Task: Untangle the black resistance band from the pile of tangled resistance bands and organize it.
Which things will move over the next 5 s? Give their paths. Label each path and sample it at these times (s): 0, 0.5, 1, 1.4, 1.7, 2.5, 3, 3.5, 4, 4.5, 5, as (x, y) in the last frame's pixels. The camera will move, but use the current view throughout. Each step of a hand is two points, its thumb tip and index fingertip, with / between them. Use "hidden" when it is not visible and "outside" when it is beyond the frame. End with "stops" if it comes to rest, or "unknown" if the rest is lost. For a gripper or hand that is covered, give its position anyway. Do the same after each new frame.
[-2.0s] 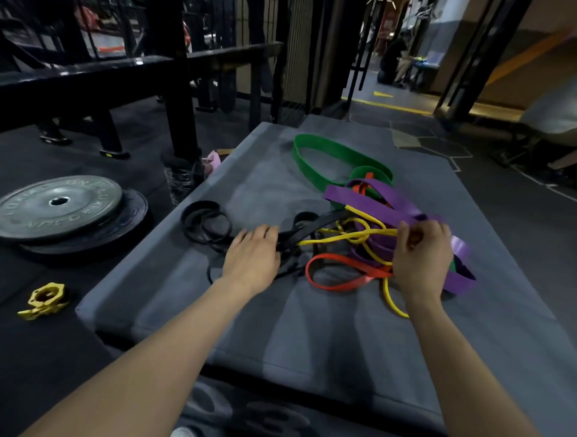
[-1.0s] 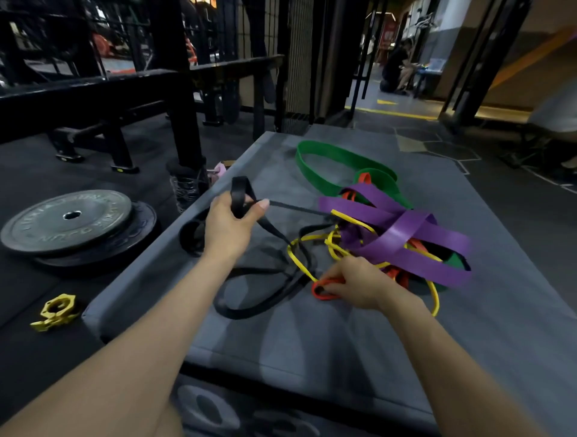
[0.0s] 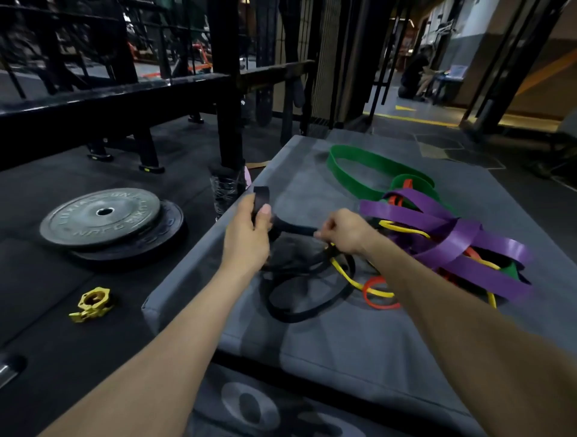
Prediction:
black resistance band: (293, 248) (285, 225) (268, 259) (245, 231) (249, 231) (294, 249) (338, 239) (391, 212) (469, 130) (398, 122) (300, 239)
yellow resistance band: (379, 261) (379, 261) (379, 261) (379, 261) (379, 261) (379, 261) (379, 261) (410, 266) (440, 254) (432, 248) (394, 260)
purple resistance band: (446, 241) (446, 241) (446, 241) (446, 241) (446, 241) (446, 241) (446, 241) (437, 240) (458, 224) (444, 236) (437, 244)
left hand: (265, 203)/(267, 194) (289, 205)/(295, 203) (224, 208)/(238, 208) (287, 224)/(288, 217) (261, 217)/(271, 222) (311, 234)/(278, 225) (430, 254)/(415, 243) (418, 171)/(418, 178) (550, 12)/(557, 16) (430, 22)/(441, 36) (304, 209)/(293, 173)
right hand: (314, 235)/(322, 240) (274, 178)/(279, 180) (294, 246)/(302, 252) (246, 194)/(257, 188) (273, 214)/(274, 200) (373, 250)/(372, 244) (417, 252)/(406, 241) (451, 244)/(458, 225) (474, 198)/(493, 172) (482, 199)/(485, 199) (436, 228)/(428, 230)

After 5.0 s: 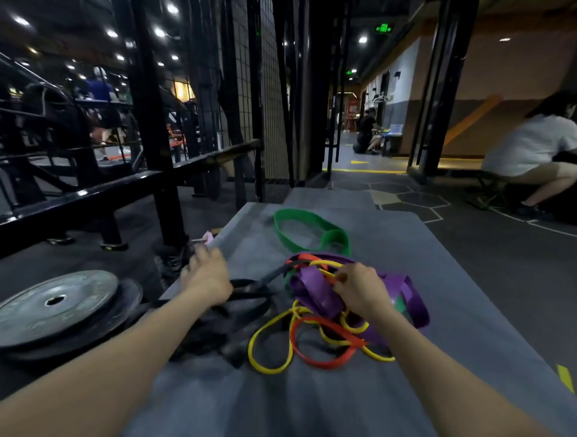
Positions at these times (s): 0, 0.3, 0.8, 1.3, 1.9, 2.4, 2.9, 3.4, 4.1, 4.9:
black resistance band: (225, 311) (213, 291) (228, 296) (234, 270) (192, 326) (170, 329) (160, 342) (156, 341) (151, 345) (174, 330)
yellow resistance band: (307, 320) (300, 316) (311, 317) (320, 279) (299, 297) (286, 311) (296, 320) (305, 332) (311, 334) (310, 328)
red resistance band: (325, 338) (325, 338) (325, 338) (333, 312) (311, 286) stops
purple resistance band: (347, 297) (342, 297) (350, 295) (346, 274) (341, 344) (341, 344) (341, 344) (341, 344) (337, 346) (344, 327)
green resistance band: (313, 234) (313, 234) (313, 234) (324, 251) (318, 246) stops
left hand: (226, 282)/(216, 250) (289, 301)/(274, 260) (293, 269)/(283, 275) (280, 173)/(281, 195) (249, 286)/(249, 295) (240, 297)/(240, 302) (253, 310)/(250, 309) (237, 325)/(246, 314) (235, 333)/(249, 318) (253, 356)/(252, 316)
right hand: (343, 284)/(339, 286) (336, 277)/(342, 259) (347, 286)/(344, 287) (360, 204)/(363, 216) (307, 299)/(307, 300) (278, 319)/(289, 324) (304, 285)/(301, 284) (279, 295)/(271, 293) (265, 302)/(294, 322) (291, 286)/(299, 291)

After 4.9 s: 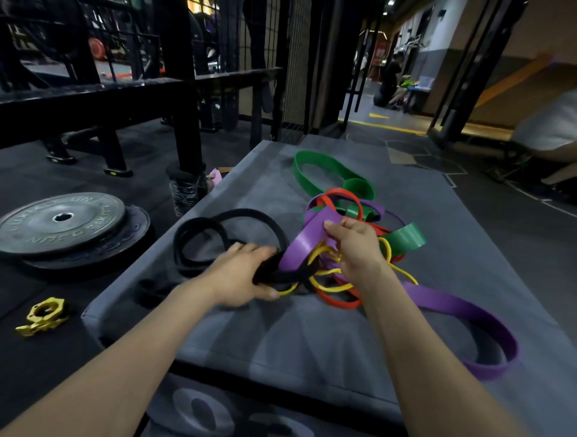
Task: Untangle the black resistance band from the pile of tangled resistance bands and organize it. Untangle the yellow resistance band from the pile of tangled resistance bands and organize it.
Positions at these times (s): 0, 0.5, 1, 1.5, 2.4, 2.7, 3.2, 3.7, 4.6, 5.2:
black resistance band: (221, 245) (245, 286) stops
yellow resistance band: (338, 268) (327, 280) (321, 275) (323, 281) (328, 284) (317, 251) (308, 242) (309, 236) (306, 256) (356, 212)
purple resistance band: (379, 270) (361, 276) (361, 265) (390, 299) stops
left hand: (278, 288)/(277, 250) (291, 220)/(295, 225) (290, 214)/(293, 204) (305, 259)/(300, 253) (319, 290)/(307, 266) (284, 222)/(288, 233) (284, 212)/(292, 215) (258, 201)/(271, 199) (307, 226)/(314, 224) (316, 212)/(317, 219)
right hand: (322, 224)/(332, 230) (315, 246)/(314, 258) (323, 255)/(319, 253) (322, 263)/(316, 263) (320, 273)/(311, 269) (360, 262)/(360, 240) (349, 258)/(337, 238) (373, 249)/(374, 245) (321, 253)/(324, 251) (410, 163)/(399, 157)

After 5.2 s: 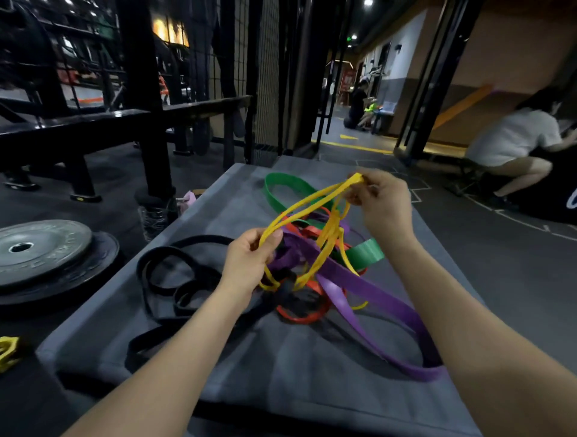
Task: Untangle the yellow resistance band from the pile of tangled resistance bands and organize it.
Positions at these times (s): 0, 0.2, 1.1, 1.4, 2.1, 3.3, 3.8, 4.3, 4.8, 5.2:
black resistance band: (194, 288) (194, 288) (194, 288) (194, 288) (194, 288) (194, 288) (194, 288) (194, 288) (194, 288) (180, 297)
yellow resistance band: (316, 230) (329, 220) (308, 240) (330, 219) (394, 204) (322, 259) (322, 272) (315, 271) (261, 285) (266, 281)
left hand: (278, 231)/(279, 238) (274, 227)/(276, 236) (227, 224)/(220, 244) (250, 183)/(239, 208) (365, 177)/(367, 182) (308, 248)/(303, 243) (306, 180)/(306, 193) (278, 188)/(286, 193) (208, 252)/(213, 265) (295, 325)/(277, 295)
right hand: (358, 184)/(347, 180) (375, 165)/(360, 152) (369, 210)/(372, 209) (404, 187)/(406, 186) (438, 178)/(452, 184) (439, 238)/(449, 247) (378, 273)/(388, 235) (348, 272)/(352, 267) (303, 309)/(310, 293) (295, 324)/(302, 299)

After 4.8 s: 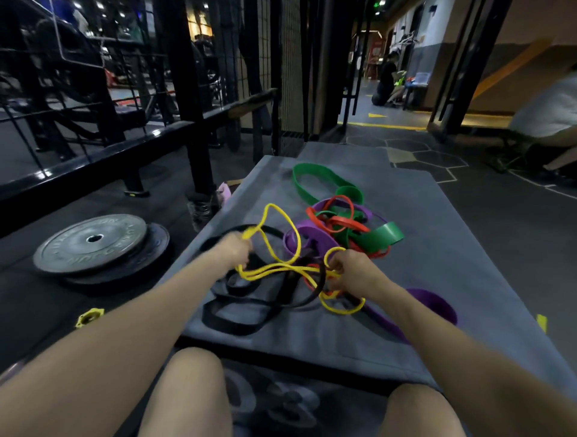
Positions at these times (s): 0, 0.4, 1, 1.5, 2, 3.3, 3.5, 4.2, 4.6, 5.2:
black resistance band: (252, 284) (238, 273) (237, 275) (235, 267) (239, 265) (239, 271) (239, 270) (377, 91) (446, 107) (403, 201)
yellow resistance band: (293, 266) (297, 263) (288, 269) (290, 280) (344, 256) (366, 275) stops
left hand: (249, 240)/(254, 250) (322, 297)/(307, 274) (244, 238)/(250, 250) (244, 247)/(246, 262) (239, 234)/(238, 241) (228, 267)/(220, 276) (237, 267)/(228, 269) (393, 57)/(374, 58) (452, 94)/(458, 89) (399, 185)/(392, 171)
right hand: (328, 285)/(334, 272) (322, 297)/(327, 277) (273, 286)/(287, 261) (264, 289)/(270, 282) (413, 213)/(410, 218) (242, 268)/(256, 258) (247, 267)/(252, 261) (394, 60)/(387, 57) (466, 92)/(456, 82) (423, 198)/(425, 193)

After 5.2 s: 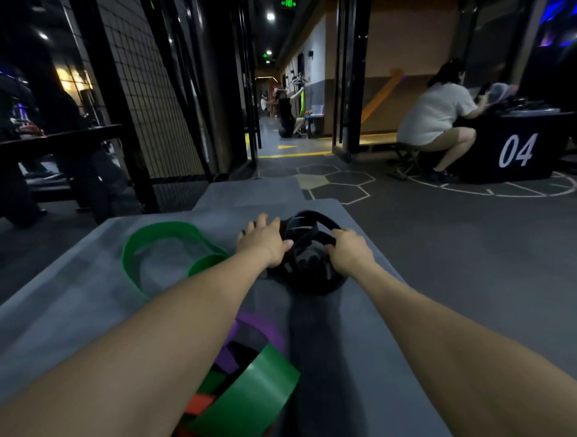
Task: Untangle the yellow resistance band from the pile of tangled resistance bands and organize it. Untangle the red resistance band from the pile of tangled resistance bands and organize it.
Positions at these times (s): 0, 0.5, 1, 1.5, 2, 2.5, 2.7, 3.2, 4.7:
red resistance band: (198, 405) (198, 405) (198, 405) (198, 405) (198, 405) (198, 405) (198, 405) (180, 343) (210, 339)
purple resistance band: (248, 338) (248, 338) (248, 338) (248, 338) (248, 338) (248, 338) (248, 338) (248, 338) outside
left hand: (290, 236)/(276, 213) (225, 283)/(224, 270) outside outside unknown
right hand: (331, 247)/(333, 236) (268, 298)/(278, 298) outside outside outside unknown

